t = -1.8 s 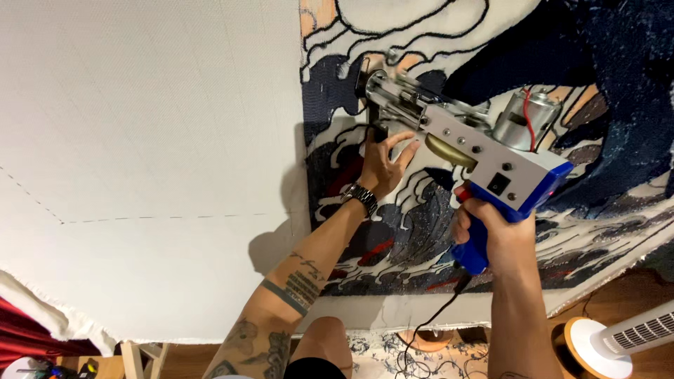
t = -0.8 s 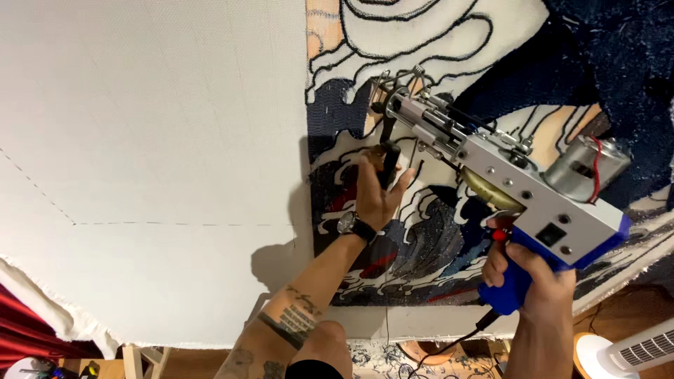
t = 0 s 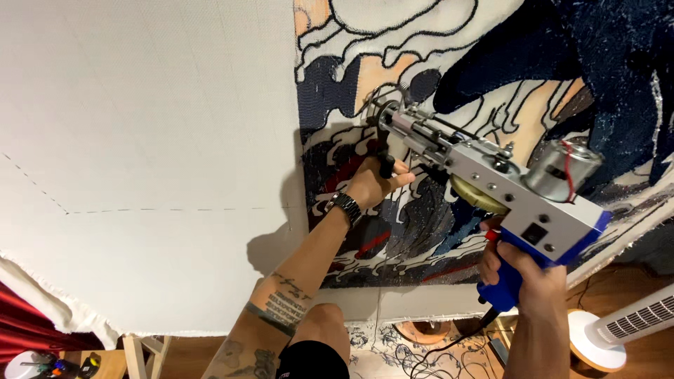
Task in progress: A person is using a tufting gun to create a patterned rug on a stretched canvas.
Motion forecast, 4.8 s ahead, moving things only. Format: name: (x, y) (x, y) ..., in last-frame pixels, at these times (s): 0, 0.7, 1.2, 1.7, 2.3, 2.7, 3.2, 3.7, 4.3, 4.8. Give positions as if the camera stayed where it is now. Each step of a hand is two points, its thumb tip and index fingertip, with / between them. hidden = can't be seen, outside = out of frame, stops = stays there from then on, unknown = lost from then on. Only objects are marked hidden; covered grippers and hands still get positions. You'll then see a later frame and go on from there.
blue and silver tufting gun: (490, 184) (469, 185) (464, 180) (446, 172) (438, 165) (443, 168) (448, 174) (483, 192) (467, 178) (467, 177)
left hand: (412, 175)/(409, 178) (397, 189)/(393, 192) (395, 191)/(393, 188) (395, 165)/(385, 158) (385, 159)/(384, 155) (395, 158)/(386, 155) (398, 164)/(394, 160) (407, 176)/(402, 184) (400, 169)/(396, 176) (401, 170)/(398, 171)
right hand: (502, 245)/(485, 226) (481, 242)/(476, 225) (479, 237)/(477, 215) (447, 225)/(447, 229) (438, 216)/(433, 213) (443, 218)/(437, 214) (443, 226)/(443, 229) (490, 258)/(482, 244) (475, 241)/(470, 234) (472, 243)/(473, 235)

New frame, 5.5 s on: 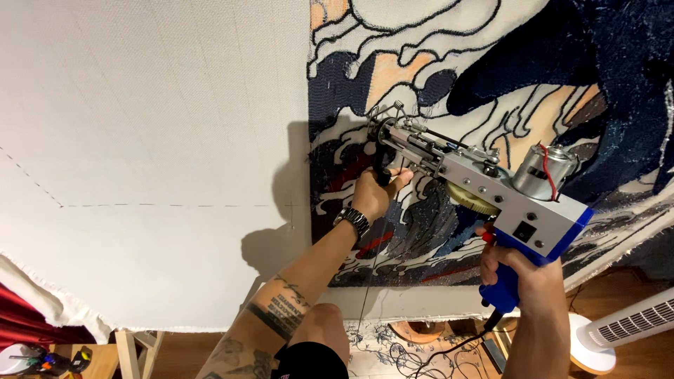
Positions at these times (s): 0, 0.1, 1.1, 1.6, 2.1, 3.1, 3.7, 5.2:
blue and silver tufting gun: (482, 186) (480, 185) (452, 163) (447, 181) (427, 179) (470, 227) (481, 281) (457, 263)
left hand: (410, 175)/(406, 175) (409, 176)/(407, 175) (406, 155)/(395, 152) (389, 158)/(388, 160) (388, 158)/(387, 160) (377, 191)/(405, 194) (396, 256)/(394, 255) (382, 257)/(378, 256)
right hand: (489, 253)/(492, 247) (489, 249)/(490, 233) (458, 222)/(454, 225) (448, 240)/(448, 246) (425, 244)/(426, 229) (479, 290)/(470, 256) (488, 320)/(497, 340) (471, 298)/(466, 288)

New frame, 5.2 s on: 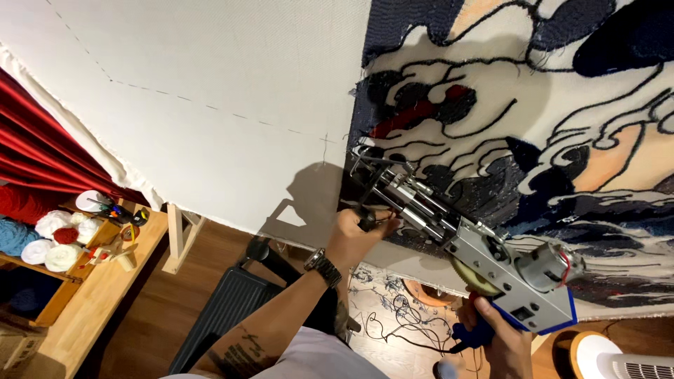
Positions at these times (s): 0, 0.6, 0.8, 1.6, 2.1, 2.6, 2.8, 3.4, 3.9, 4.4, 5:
blue and silver tufting gun: (480, 256) (526, 244) (540, 243) (555, 247) (541, 245) (556, 231) (541, 214) (541, 160) (457, 82) (503, 161) (503, 208)
left hand: (397, 222)/(394, 219) (428, 202)/(424, 199) (435, 191)/(415, 206) (442, 183)/(434, 177) (435, 184)/(434, 174) (457, 167)/(453, 162) (458, 163)/(452, 155) (437, 109)/(427, 122) (336, 61)/(305, 107) (398, 106)/(392, 131) (416, 119)/(384, 130)
right hand: (480, 297)/(481, 284) (521, 306)/(524, 286) (530, 300)/(529, 286) (529, 321)/(531, 318) (498, 321)/(503, 303) (519, 299)/(516, 304) (524, 288)/(515, 326) (512, 239)/(510, 263) (455, 160)/(470, 173) (482, 241)/(472, 258) (452, 291)/(438, 323)

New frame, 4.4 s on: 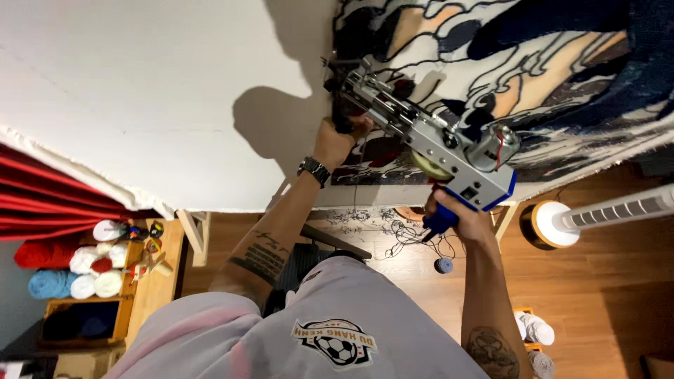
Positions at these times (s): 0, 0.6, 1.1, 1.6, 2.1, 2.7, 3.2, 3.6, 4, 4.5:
blue and silver tufting gun: (434, 144) (440, 167) (428, 163) (428, 155) (428, 138) (428, 133) (433, 120) (438, 115) (450, 136) (481, 169)
left hand: (368, 119)/(368, 134) (380, 121)/(363, 135) (367, 118)/(353, 132) (368, 112)/(352, 125) (368, 100)/(354, 110) (368, 95)/(352, 107) (370, 75)/(353, 91) (369, 69)/(354, 85) (403, 104)/(385, 89) (430, 122)/(430, 130)
right hand: (431, 192)/(428, 201) (423, 218)/(420, 235) (409, 215)/(405, 230) (412, 209)/(409, 203) (411, 197)/(411, 200) (412, 192)/(411, 189) (414, 180)/(415, 187) (419, 176)/(419, 184) (427, 193)/(432, 194) (465, 231)/(473, 200)

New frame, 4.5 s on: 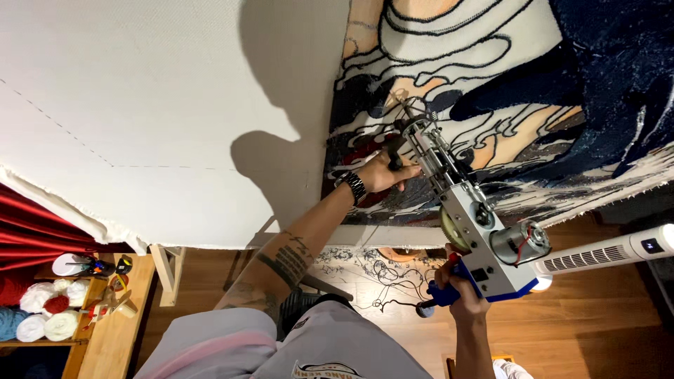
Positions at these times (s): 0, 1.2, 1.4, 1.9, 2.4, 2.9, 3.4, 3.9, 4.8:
blue and silver tufting gun: (465, 215) (441, 209) (445, 213) (467, 218) (451, 213) (442, 204) (438, 201) (438, 202) (417, 178)
left hand: (418, 170)/(418, 176) (398, 184)/(387, 191) (400, 189)/(391, 192) (383, 118)/(386, 122) (392, 181)/(392, 163) (398, 176)/(395, 177) (391, 170)/(396, 168) (395, 173)/(394, 171) (378, 148)/(381, 148)
right hand: (452, 273)/(458, 243) (433, 268)/(436, 243) (437, 273)/(433, 248) (454, 279)/(456, 250) (442, 276)/(440, 249) (436, 265)/(433, 241) (430, 263)/(428, 237) (428, 263)/(427, 237) (405, 223)/(400, 235)

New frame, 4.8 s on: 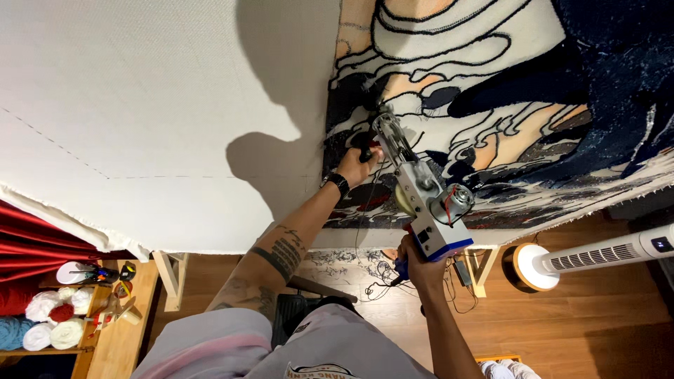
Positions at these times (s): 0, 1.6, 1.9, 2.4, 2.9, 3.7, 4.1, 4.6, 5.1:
blue and silver tufting gun: (417, 185) (452, 216) (472, 234) (471, 235) (464, 229) (446, 207) (439, 195) (428, 181) (430, 180)
left hand: (377, 154)/(380, 153) (405, 188)/(401, 179) (378, 137)/(381, 115) (381, 135)/(386, 136) (382, 174)/(385, 161) (391, 189)/(393, 177) (383, 171)/(386, 168) (382, 155)/(366, 150) (377, 154)/(375, 156)
right hand: (404, 234)/(400, 247) (442, 276)/(444, 259) (468, 288)/(466, 271) (471, 294)/(469, 270) (462, 290)/(461, 269) (443, 266)/(439, 245) (432, 248)/(434, 238) (417, 232)/(420, 244) (415, 231)/(419, 239)

